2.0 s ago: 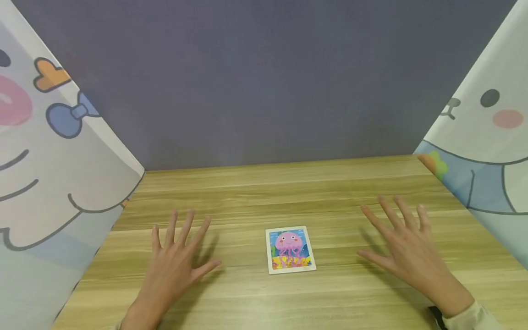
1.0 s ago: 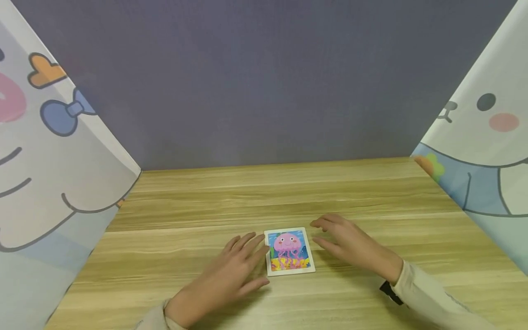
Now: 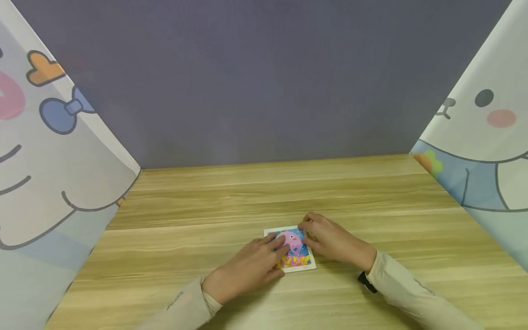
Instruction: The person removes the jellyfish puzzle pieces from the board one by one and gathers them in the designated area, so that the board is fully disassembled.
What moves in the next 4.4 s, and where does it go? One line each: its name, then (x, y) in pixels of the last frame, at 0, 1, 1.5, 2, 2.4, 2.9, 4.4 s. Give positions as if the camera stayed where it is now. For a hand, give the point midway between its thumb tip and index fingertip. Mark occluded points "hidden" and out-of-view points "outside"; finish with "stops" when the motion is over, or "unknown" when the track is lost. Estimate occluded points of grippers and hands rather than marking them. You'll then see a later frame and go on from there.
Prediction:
blue and pink corner puzzle piece: (299, 235) (299, 237) (300, 236) (299, 233) (307, 226) (319, 215) (352, 208)
left hand: (286, 266) (286, 270) (286, 270) (285, 270) (283, 271) (277, 272) (277, 272)
right hand: (301, 240) (302, 243) (300, 239) (303, 234) (310, 226) (324, 216) (359, 207)

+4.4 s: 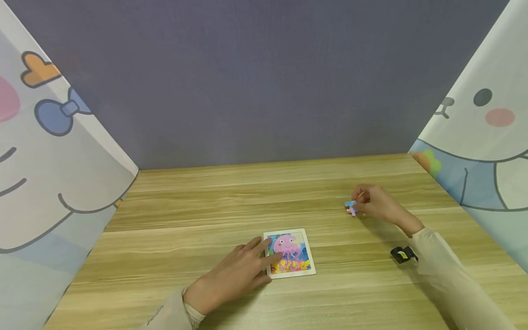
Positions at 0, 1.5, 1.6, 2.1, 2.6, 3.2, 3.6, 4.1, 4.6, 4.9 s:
right hand: (357, 207) (356, 210) (355, 210) (337, 208) (321, 214) (298, 224) (290, 235) (287, 240) stops

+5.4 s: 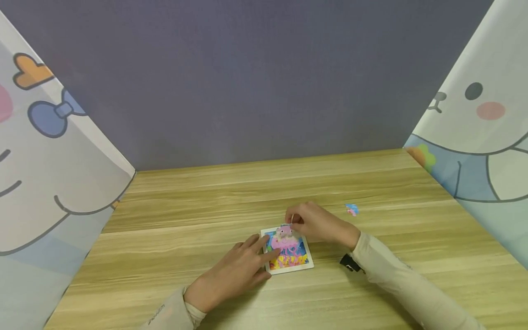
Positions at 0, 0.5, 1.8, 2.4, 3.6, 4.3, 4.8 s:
pink puzzle piece with jellyfish eyes: (284, 231) (293, 223) (328, 203) (333, 207) (334, 209) stops
right hand: (289, 231) (297, 224) (335, 202) (340, 207) (341, 208) (329, 205) (304, 215)

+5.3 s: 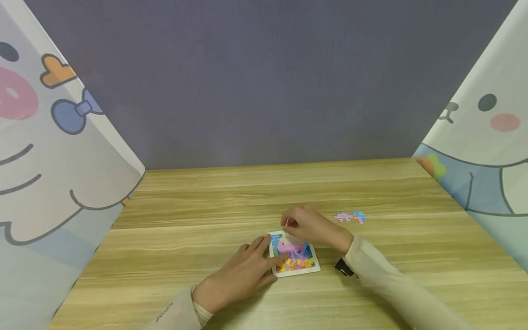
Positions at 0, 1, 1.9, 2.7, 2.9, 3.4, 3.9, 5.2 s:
mostly blue corner puzzle piece: (277, 241) (276, 240) (276, 240) (285, 232) (290, 231) (303, 224) (314, 215) (322, 219)
right hand: (283, 233) (277, 242) (276, 242) (285, 233) (290, 232) (304, 224) (316, 215) (325, 221)

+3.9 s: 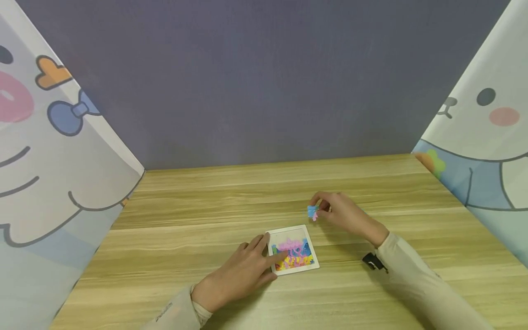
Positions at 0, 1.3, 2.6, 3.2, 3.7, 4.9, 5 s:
right hand: (315, 213) (324, 219) (301, 253) (302, 254) (302, 249) (307, 241) (307, 240)

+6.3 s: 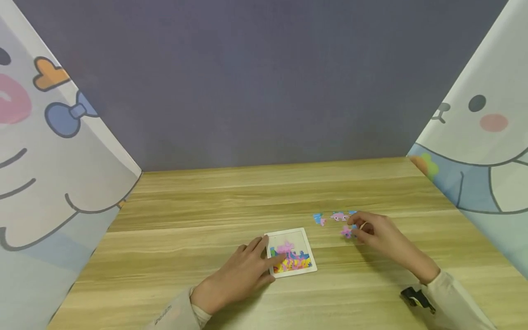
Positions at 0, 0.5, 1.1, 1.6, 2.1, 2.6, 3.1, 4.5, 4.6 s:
pink and dark blue edge puzzle piece: (349, 232) (358, 233) stops
right hand: (353, 234) (362, 236) (364, 237) (361, 235) (336, 228) (297, 236) (290, 258) (290, 250) (290, 251)

